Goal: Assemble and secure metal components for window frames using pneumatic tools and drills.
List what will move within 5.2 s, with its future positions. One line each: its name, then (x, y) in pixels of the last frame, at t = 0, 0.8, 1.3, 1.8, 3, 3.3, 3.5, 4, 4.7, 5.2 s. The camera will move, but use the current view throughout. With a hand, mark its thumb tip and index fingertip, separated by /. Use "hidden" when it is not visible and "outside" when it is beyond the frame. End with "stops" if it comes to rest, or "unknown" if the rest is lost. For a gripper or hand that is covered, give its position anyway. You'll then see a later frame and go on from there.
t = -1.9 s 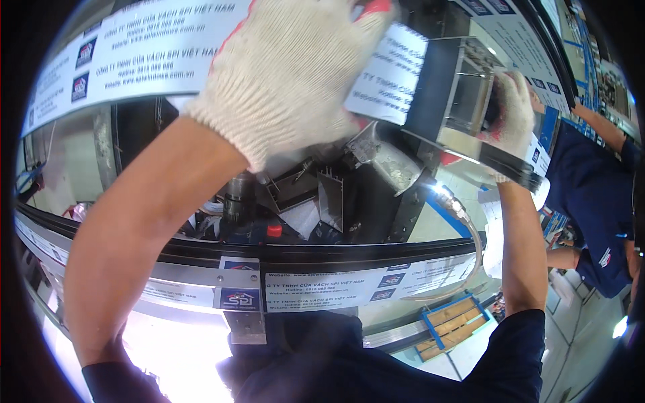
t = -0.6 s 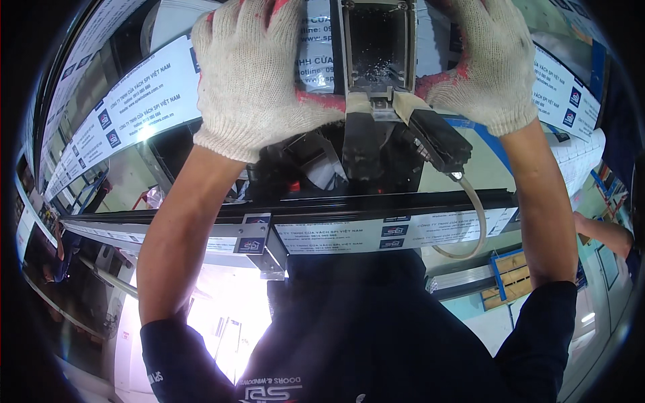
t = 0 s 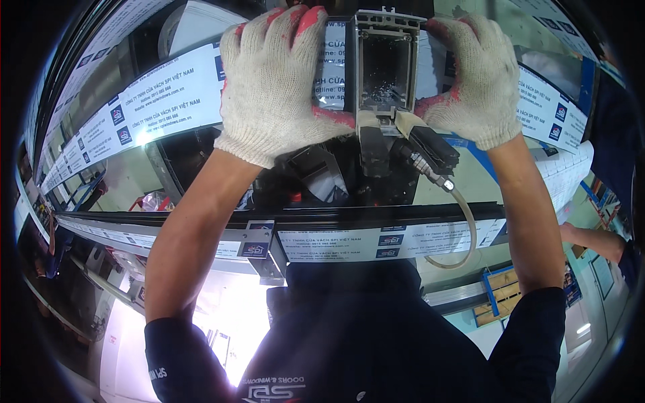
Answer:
short hollow aluminium connector with two black tabs: (385, 71) (378, 67) (362, 70) (370, 72) (357, 73) (345, 70) (341, 61) (341, 35) (299, 12) (326, 46)
left hand: (349, 108)/(329, 10) (351, 115)/(335, 9) (381, 114)/(333, 12) (395, 124)/(344, 14) (379, 83)/(336, 17) (383, 101)/(337, 15) (393, 123)/(344, 15) (362, 113)/outside (291, 99)/(289, 57) (349, 121)/outside
right hand: (428, 95)/(430, 23) (402, 112)/(432, 25) (409, 108)/(434, 28) (403, 104)/(440, 33) (404, 107)/(439, 29) (390, 117)/(436, 29) (386, 120)/(431, 24) (435, 113)/(454, 32) (440, 100)/(478, 40) (440, 106)/(476, 46)

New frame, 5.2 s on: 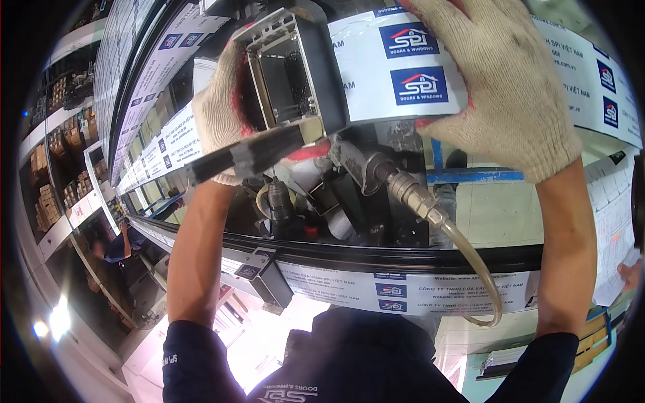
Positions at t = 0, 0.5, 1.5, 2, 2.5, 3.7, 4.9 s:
silver pneumatic screwdriver with air hose: (353, 161) (353, 161) (353, 161) (353, 161) (353, 161) (353, 161) (334, 162)
short hollow aluminium connector with two black tabs: (287, 76) (292, 82) (301, 98) (304, 97) (304, 95) (270, 85) (270, 85)
left hand: (315, 145)/(256, 29) (311, 122)/(256, 35) (305, 157)/(286, 41) (320, 163)/(294, 40) (318, 158)/(291, 39) (145, 109)/(208, 16) (223, 36)/(243, 2)
right hand: (416, 105)/(430, 8) (449, 108)/outside (421, 132)/(418, 22) (425, 151)/(420, 30) (421, 134)/(422, 24) (441, 108)/(444, 2) (357, 193)/(382, 192)

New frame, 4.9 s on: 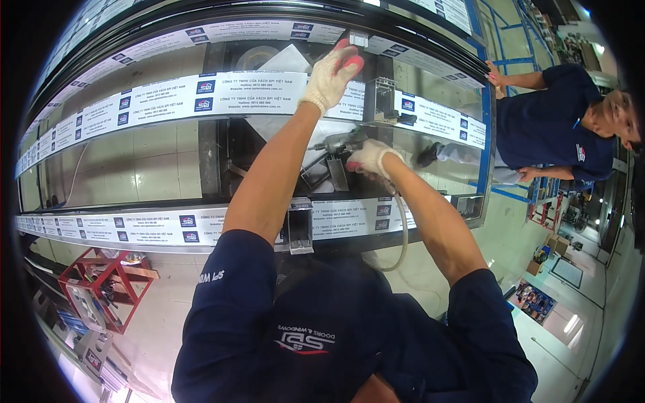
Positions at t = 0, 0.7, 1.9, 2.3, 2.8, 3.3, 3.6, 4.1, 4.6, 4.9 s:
silver pneumatic screwdriver with air hose: (353, 144) (423, 182) (441, 86) (433, 87) (432, 86) (436, 86) (436, 84) (499, 154) (464, 217) (370, 163)
left hand: (359, 65)/(355, 51) (398, 168)/(392, 167) (381, 71)/(394, 83) (384, 74)/(390, 80) (372, 69)/(374, 71) (376, 68)/(374, 76) (386, 82)/(393, 75) (384, 89)/(392, 89) (411, 66)/(412, 52) (323, 61)/(325, 52)
right hand: (353, 165)/(361, 167) (403, 210)/(409, 202) (427, 105)/(431, 109) (419, 105)/(426, 110) (419, 106)/(428, 111) (425, 106)/(436, 113) (425, 105)/(438, 113) (475, 164)/(474, 159) (445, 233)/(440, 221) (363, 178)/(360, 182)

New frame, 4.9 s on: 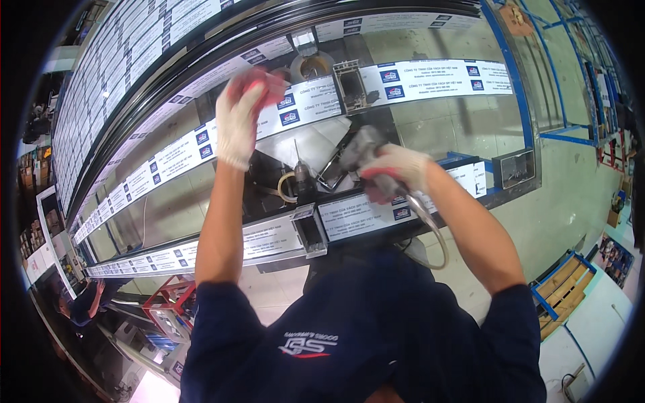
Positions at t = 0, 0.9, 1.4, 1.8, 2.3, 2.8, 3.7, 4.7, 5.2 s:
silver pneumatic screwdriver with air hose: (365, 153) (343, 163) stops
left hand: (258, 85)/(264, 72) (351, 130)/(326, 70) (337, 126)/(326, 75) (346, 123)/(326, 75) (338, 125)/(329, 74) (345, 122)/(331, 75) (341, 130)/(325, 78) (335, 126)/(322, 76) (335, 125)/(319, 77)
right hand: (362, 171)/(366, 174) (376, 103)/(366, 55) (371, 118)/(355, 64) (370, 112)/(349, 62) (373, 119)/(351, 63) (371, 117)/(351, 61) (369, 119)/(354, 59) (375, 87)/(355, 73) (372, 61)/(346, 65)

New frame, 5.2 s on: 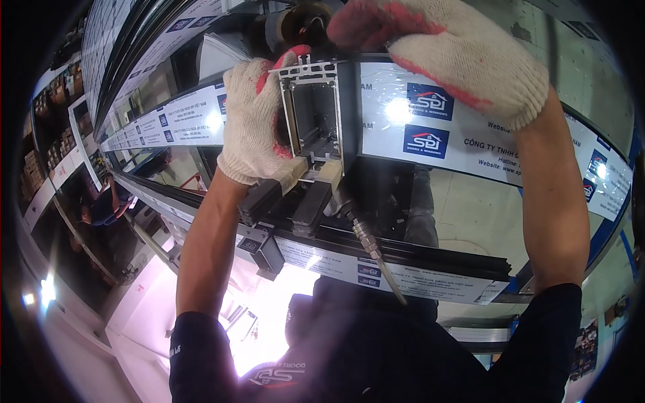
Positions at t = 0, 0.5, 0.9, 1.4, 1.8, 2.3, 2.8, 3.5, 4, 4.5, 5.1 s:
short hollow aluminium connector with two black tabs: (314, 111) (345, 101) (413, 104) (445, 103) (372, 105) (315, 112) (307, 113) (307, 114) (314, 116) (321, 109) (349, 100)
left hand: (310, 143)/(293, 54) (290, 161)/(256, 44) (285, 117)/(250, 56) (281, 107)/(250, 56) (274, 111)/(251, 59) (341, 188)/(280, 88) (336, 138)/(311, 115) (289, 127)/(277, 93) (311, 132)/(294, 91) (369, 143)/(299, 72) (388, 153)/(323, 71)
right hand: (397, 51)/(342, 42) (397, 34)/(373, 25) (437, 30)/(416, 26) (469, 41)/(450, 20) (405, 49)/(384, 36) (372, 27)/(347, 23) (284, 22)/(280, 60) (267, 40)/(287, 68) (279, 23)/(278, 68) (449, 138)/(384, 96) outside

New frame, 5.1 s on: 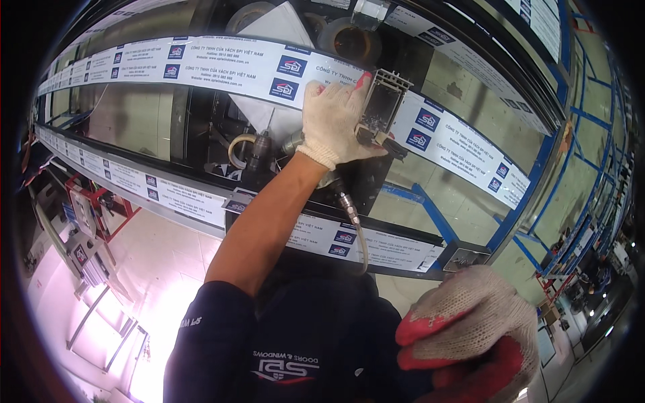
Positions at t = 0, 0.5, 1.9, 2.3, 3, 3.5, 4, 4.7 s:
black drill: (258, 161) (258, 161) (258, 161) (258, 161) (275, 155) (242, 162) (238, 145) (229, 123)
left hand: (380, 146)/(365, 80) (383, 145)/(358, 80) (317, 126)/(304, 103) (215, 131)/(221, 114) (243, 173)/(226, 175) (244, 191)/(227, 170) (245, 196)/(230, 168) (231, 152)/(220, 139)
right hand: outside/(415, 374) (436, 164)/(464, 103) (390, 144)/(426, 109) (297, 173)/(305, 169) (268, 162)/(290, 160) (245, 147)/(255, 134) (258, 96)/(260, 106) (255, 133)/(249, 95)

